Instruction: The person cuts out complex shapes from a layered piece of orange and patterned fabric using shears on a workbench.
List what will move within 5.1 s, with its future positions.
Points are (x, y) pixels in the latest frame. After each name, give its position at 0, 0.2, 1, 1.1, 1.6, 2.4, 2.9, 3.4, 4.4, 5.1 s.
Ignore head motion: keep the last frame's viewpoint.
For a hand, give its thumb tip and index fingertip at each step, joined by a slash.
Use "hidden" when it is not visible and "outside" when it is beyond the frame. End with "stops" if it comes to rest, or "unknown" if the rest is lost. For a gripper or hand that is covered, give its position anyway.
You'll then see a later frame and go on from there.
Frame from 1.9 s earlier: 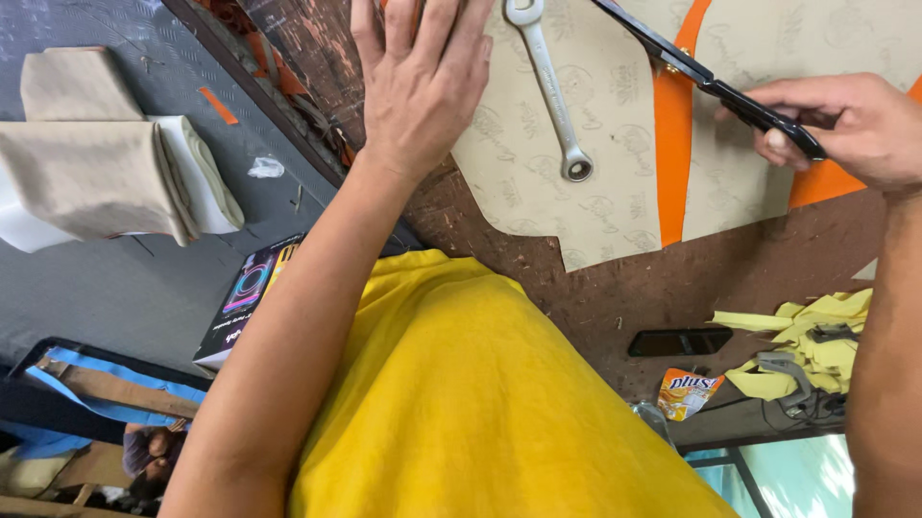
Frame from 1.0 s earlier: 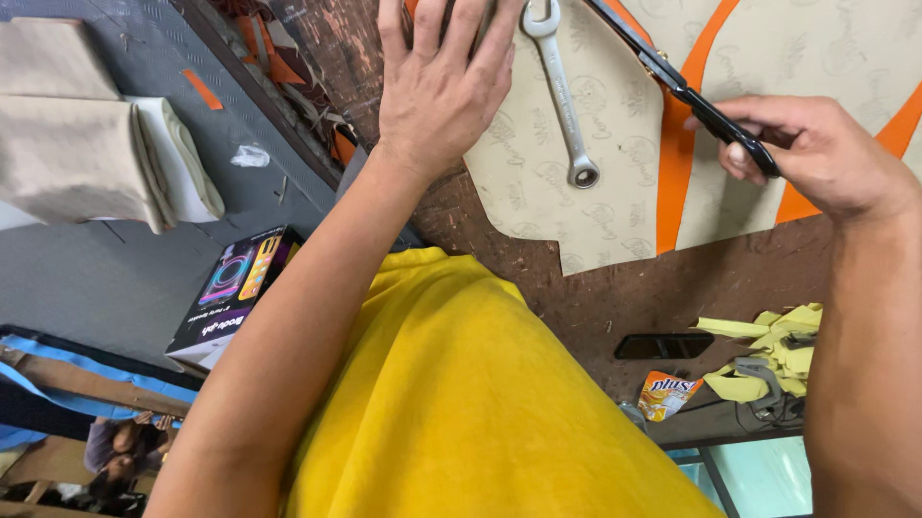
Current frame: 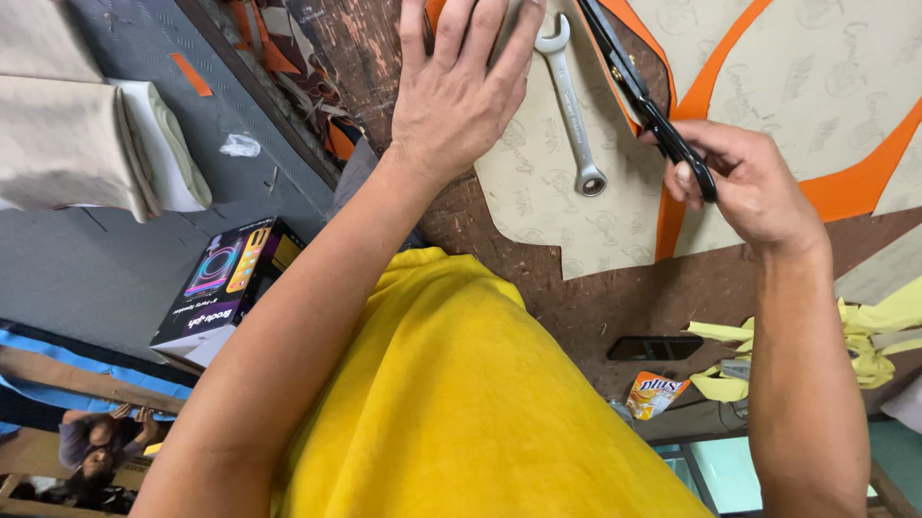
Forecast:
black tailor's shears: (638, 95) (631, 91) (739, 104) (743, 143) (748, 252) (707, 291) stops
left hand: (499, 76)/(526, 3) (500, 80)/(526, 7) (505, 70)/(519, 11) (508, 68)/(523, 14) (521, 151)/(565, 130) (576, 13)/outside (517, 38)/outside (503, 65)/outside (579, 12)/outside (626, 11)/outside
right hand: (670, 170)/(648, 140) (664, 164)/(641, 136) (739, 211)/(699, 172) (722, 237)/(700, 201) (686, 277)/(713, 270) (622, 275)/(657, 273) (589, 270)/(636, 273) (588, 281)/(639, 291) (614, 269)/(616, 283) (614, 266)/(617, 281)

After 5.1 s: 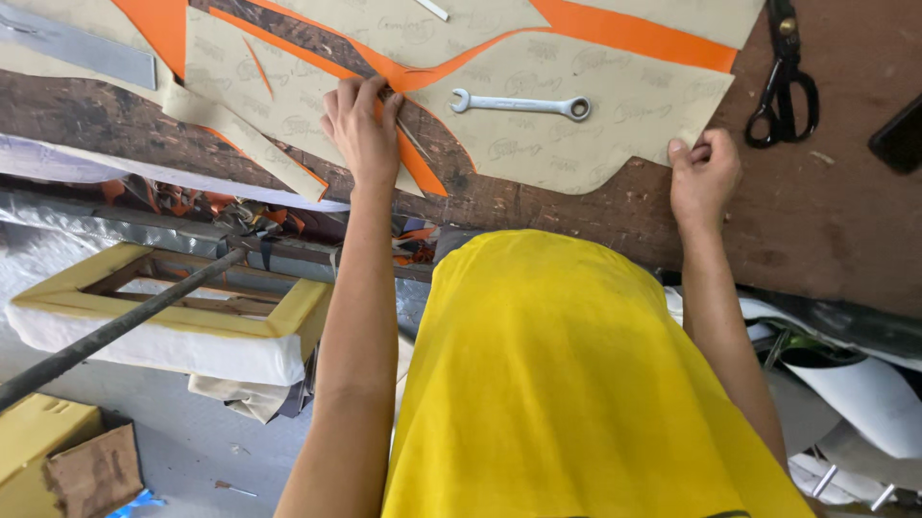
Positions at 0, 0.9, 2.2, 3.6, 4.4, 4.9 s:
rounded beige fabric piece with notched corner: (576, 115) (577, 116) (578, 118) (565, 131) stops
thin fabric sliver: (409, 137) (401, 232) hidden hidden hidden hidden
left hand: (399, 100)/(383, 83) (390, 230)/(393, 211) (404, 73)/(398, 72) (281, 151)/(258, 133) (388, 41)/outside (381, 36)/outside
right hand: (674, 146)/(692, 151) (675, 145)/(692, 151) (670, 149)/(686, 153) (688, 125)/(700, 126) (499, 11)/outside (511, 3)/outside

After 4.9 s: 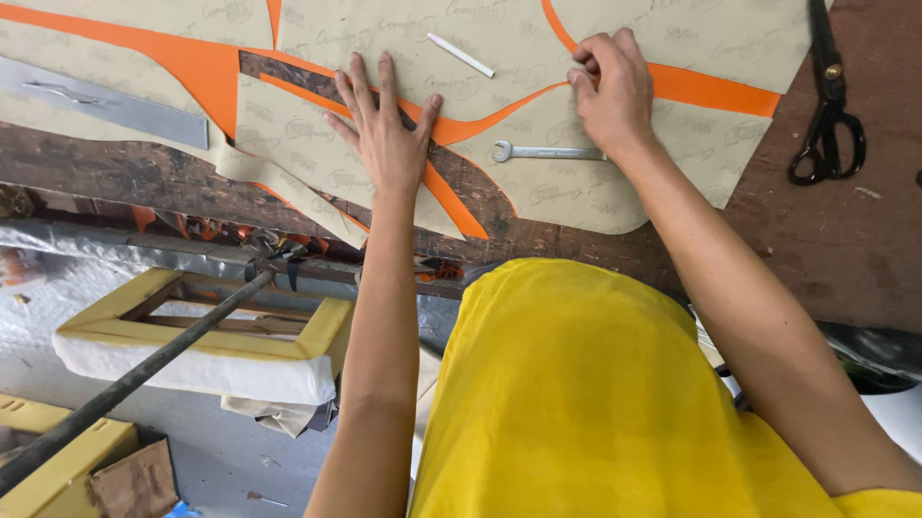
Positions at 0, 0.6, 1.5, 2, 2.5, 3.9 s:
left hand: (442, 101)/(386, 56) (492, 80)/(459, 22) (462, 74)/(443, 28) (404, 104)/(359, 69) (475, 165)/(465, 136) (552, 115)/(561, 102)
right hand: (574, 74)/(580, 60) (593, 56)/outside (633, 61)/(649, 14) (586, 91)/(593, 50) (689, 152)/(707, 126) (829, 185)/(869, 157)

